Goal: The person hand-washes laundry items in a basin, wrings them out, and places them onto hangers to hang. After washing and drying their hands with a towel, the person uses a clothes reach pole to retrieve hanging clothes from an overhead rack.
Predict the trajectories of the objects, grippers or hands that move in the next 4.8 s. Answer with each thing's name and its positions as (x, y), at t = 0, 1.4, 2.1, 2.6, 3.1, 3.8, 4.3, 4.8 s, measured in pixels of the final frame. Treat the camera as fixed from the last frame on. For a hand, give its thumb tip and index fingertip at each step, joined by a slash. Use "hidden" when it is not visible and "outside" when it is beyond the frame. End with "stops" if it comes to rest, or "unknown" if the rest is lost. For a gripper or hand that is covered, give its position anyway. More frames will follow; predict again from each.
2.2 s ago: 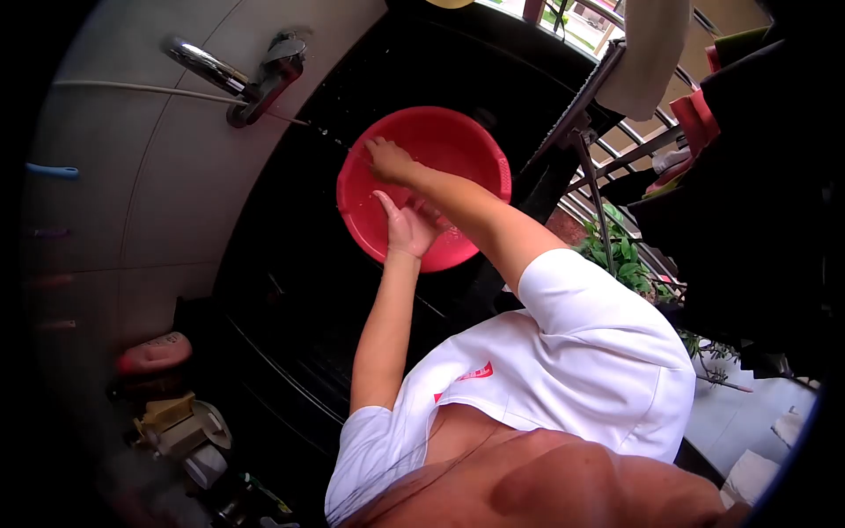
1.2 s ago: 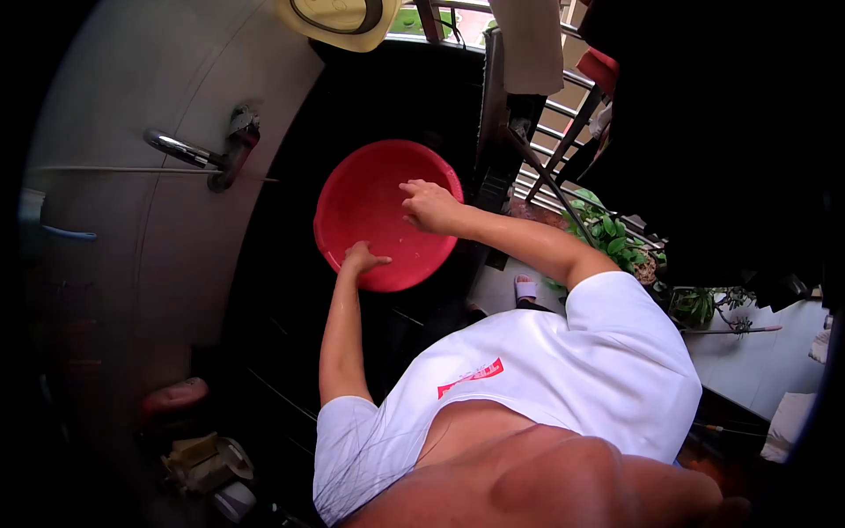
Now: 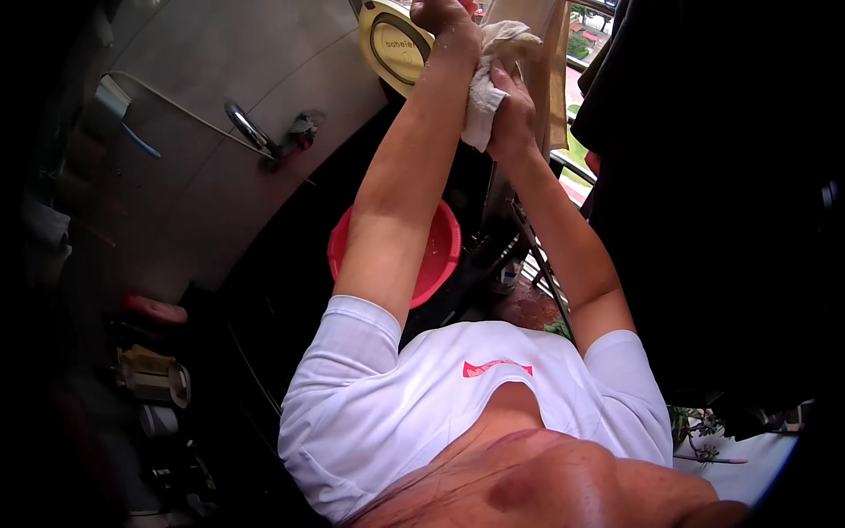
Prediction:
cream hand towel: (495, 73) (436, 79) (521, 122) (507, 50) (551, 59) (441, 49) (489, 78) (498, 82)
left hand: outside (459, 110)/(455, 105) (499, 82)/(527, 89) (482, 68)/(517, 66) (594, 79)/(585, 65) (434, 23)/(480, 15) (506, 51)/(527, 46) (510, 91)/(506, 66)
right hand: (497, 62)/(484, 48) (451, 128)/(411, 98) (397, 49)/(465, 59) outside/(417, 15) (439, 10)/(446, 7) outside (530, 16)/(484, 2) (471, 94)/(464, 59)

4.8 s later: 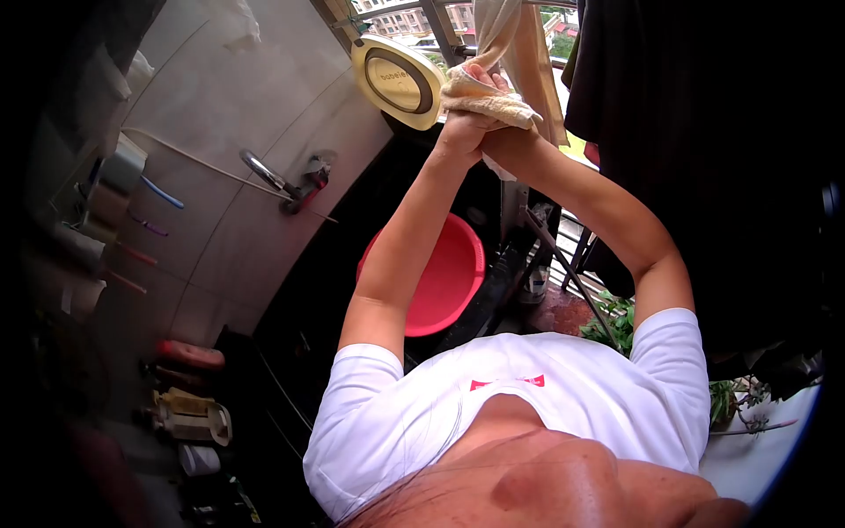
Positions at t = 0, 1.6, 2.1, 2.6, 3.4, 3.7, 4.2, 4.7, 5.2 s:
cream hand towel: (488, 95) (504, 90) (509, 55) (494, 77) (527, 75) stops
left hand: (500, 100)/(492, 78) (494, 108)/(510, 90) (504, 127)/(513, 108) (470, 89)/(490, 81) (477, 294)/(470, 281) (535, 346)/(539, 328) (554, 442)/(564, 432) outside/(588, 523) outside
right hand: (465, 110)/(453, 79) (491, 54)/(488, 59) (450, 74)/(450, 82) (463, 127)/(459, 106) (557, 314)/(557, 309) (569, 352)/(572, 348) (563, 473)/(564, 476) outside outside

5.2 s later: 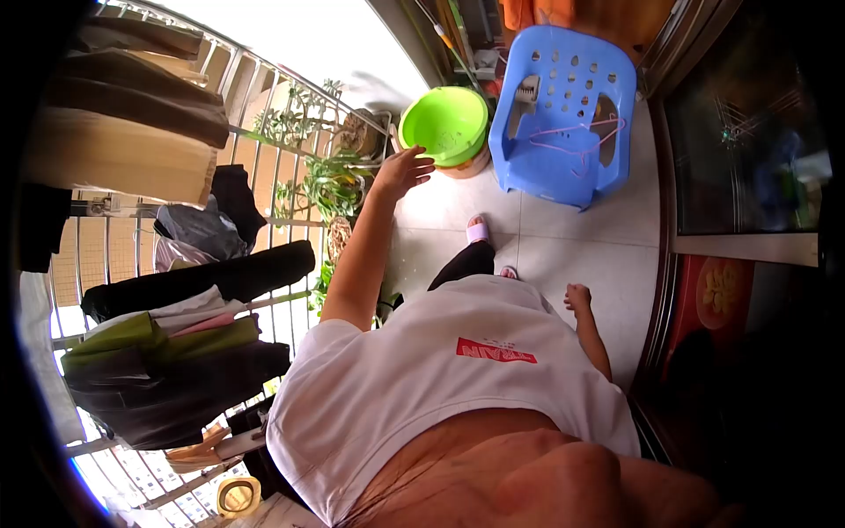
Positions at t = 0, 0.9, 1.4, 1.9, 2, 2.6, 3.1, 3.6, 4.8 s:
metal clothes reach pole: (442, 37) outside (385, 7) (385, 482) (408, 507) (430, 507) outside (255, 527) hidden
left hand: (416, 145)/(425, 149) outside (284, 57)/(315, 58) outside/(365, 518) outside/(399, 517) (417, 484)/(433, 478) (340, 501)/(358, 495) (254, 521)/(274, 517) unknown
right hand: (567, 284)/(566, 290) (604, 241)/(602, 248) (626, 162)/(627, 167) (563, 172)/(565, 173) (539, 182)/(542, 183) (489, 280)/(498, 275) (409, 351)/(393, 346) (372, 404)/(362, 399) (272, 517)/(256, 508)

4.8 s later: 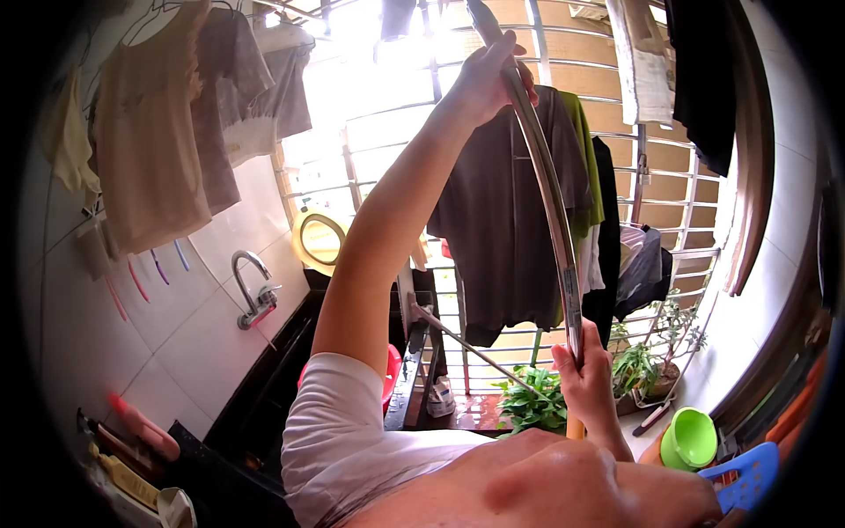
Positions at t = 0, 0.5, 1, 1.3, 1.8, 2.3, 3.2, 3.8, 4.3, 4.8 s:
metal clothes reach pole: (544, 172) (644, 190) (743, 231) (765, 231) (783, 211) (786, 199) (796, 211) (792, 210) (789, 201) (776, 182)
bunch of clothes on pink hangers: (647, 66) (647, 66) (647, 66) (647, 66) (647, 66) (647, 66) (647, 66) (647, 66) (745, 121) (747, 109)
left hand: (507, 36)/(521, 52) (608, 47)/(626, 68) (723, 84)/(728, 102) (754, 100)/(750, 113) (783, 128)/(782, 139) (789, 119)/(788, 131) (801, 152)/(798, 160) (795, 155)/(795, 162) (793, 139)/(794, 148) (781, 118)/(783, 126)
right hand: (557, 344)/(566, 324) (633, 364)/(645, 346) (717, 367)/(721, 353) (745, 354)/(747, 337) (766, 341)/(763, 330) (774, 301)/(769, 294) (773, 326)/(773, 321) (763, 331)/(766, 326) (766, 310)/(767, 308) (754, 283)/(755, 282)

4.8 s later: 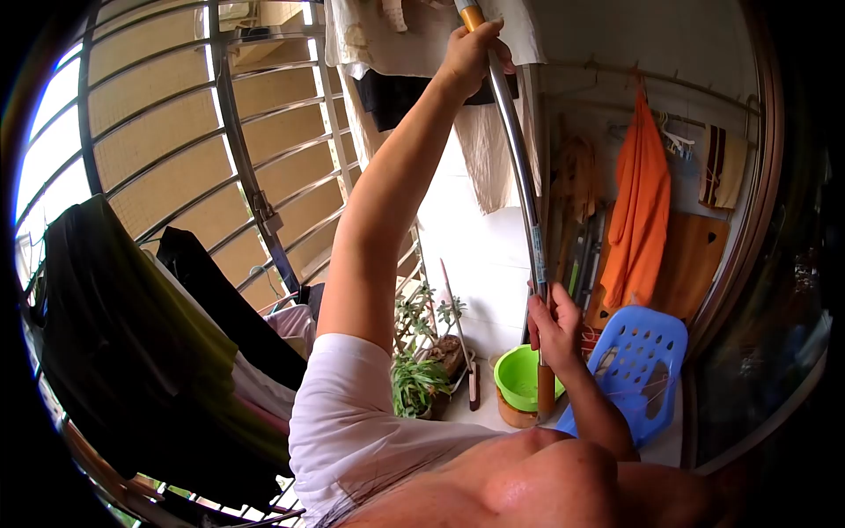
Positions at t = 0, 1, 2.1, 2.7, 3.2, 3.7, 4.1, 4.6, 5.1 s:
metal clothes reach pole: (510, 125) (562, 319) (669, 326) (621, 198) (560, 152) (594, 213) (593, 311) (579, 403) (538, 397)
bunch of clothes on pink hangers: (409, 40) (540, 287) (504, 394) (493, 431) (436, 357) (515, 391) (437, 349) (306, 511) outside
beige trousers on a hanger: (483, 152) (483, 152) (483, 152) (483, 152) (384, 123) (511, 156) (405, 195) (299, 243) outside
left hand: (499, 20)/(499, 32) (574, 291)/(573, 276) (474, 175)/(489, 155) (393, 368)/(443, 314) (380, 322)/(426, 287) (445, 429)/(443, 302) unknown
right hand: (531, 299)/(529, 292) (584, 445)/(594, 444) (662, 457)/(664, 453) (563, 67)/(565, 89) (492, 23)/(504, 46) (560, 111)/(566, 120) (586, 335)/(588, 326) (588, 412)/(595, 407) (654, 379)/(656, 375)

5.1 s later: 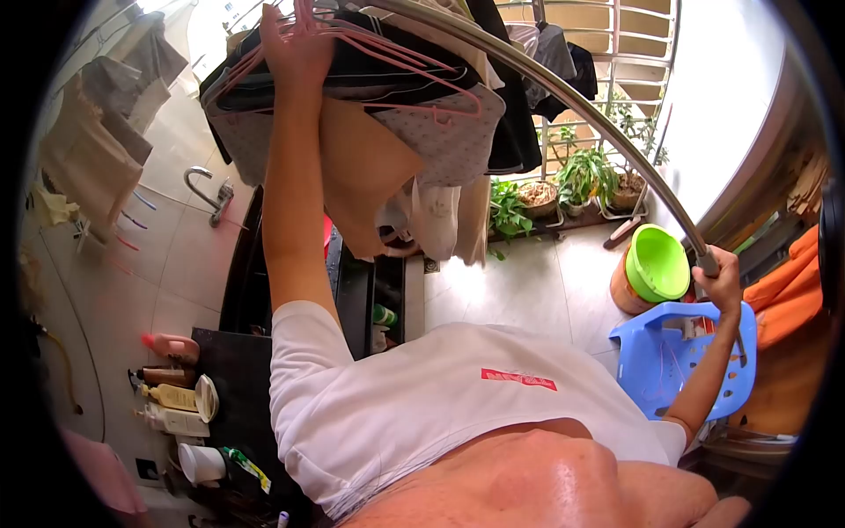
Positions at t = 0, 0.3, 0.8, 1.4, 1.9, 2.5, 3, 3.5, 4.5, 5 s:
metal clothes reach pole: (621, 143) (644, 151) (610, 165) (476, 61) (421, 46) (404, 41) outside outside outside (454, 23)
bunch of clothes on pink hangers: (376, 132) (359, 128) (336, 179) (328, 158) (325, 151) (280, 166) (284, 158) (314, 130) (329, 131) (311, 139)
beige trousers on a hanger: (467, 218) (452, 181) (312, 115) (288, 133) (280, 145) (244, 157) (250, 153) (283, 120) (282, 117) (275, 133)
dark gray T-shirt on a hanger: (374, 18) (374, 18) (374, 18) (374, 18) (374, 18) (374, 18) outside outside outside outside
left hand: (256, 20)/outside (247, 42)/(270, 12) (198, 253)/(178, 237) (245, 185)/(233, 182) (259, 191)/(242, 194) (220, 214)/(207, 215) (220, 209)/(208, 205) (240, 186)/(227, 180) (252, 164)/(240, 160) (251, 189)/(236, 180)
right hand: (701, 269)/(705, 268) (707, 277)/(711, 276) (571, 207)/(581, 209) (477, 120)/(478, 124) (442, 79)/(448, 89) (415, 62)/(420, 75) (460, 43)/(460, 56) outside outside (487, 68)/(492, 81)

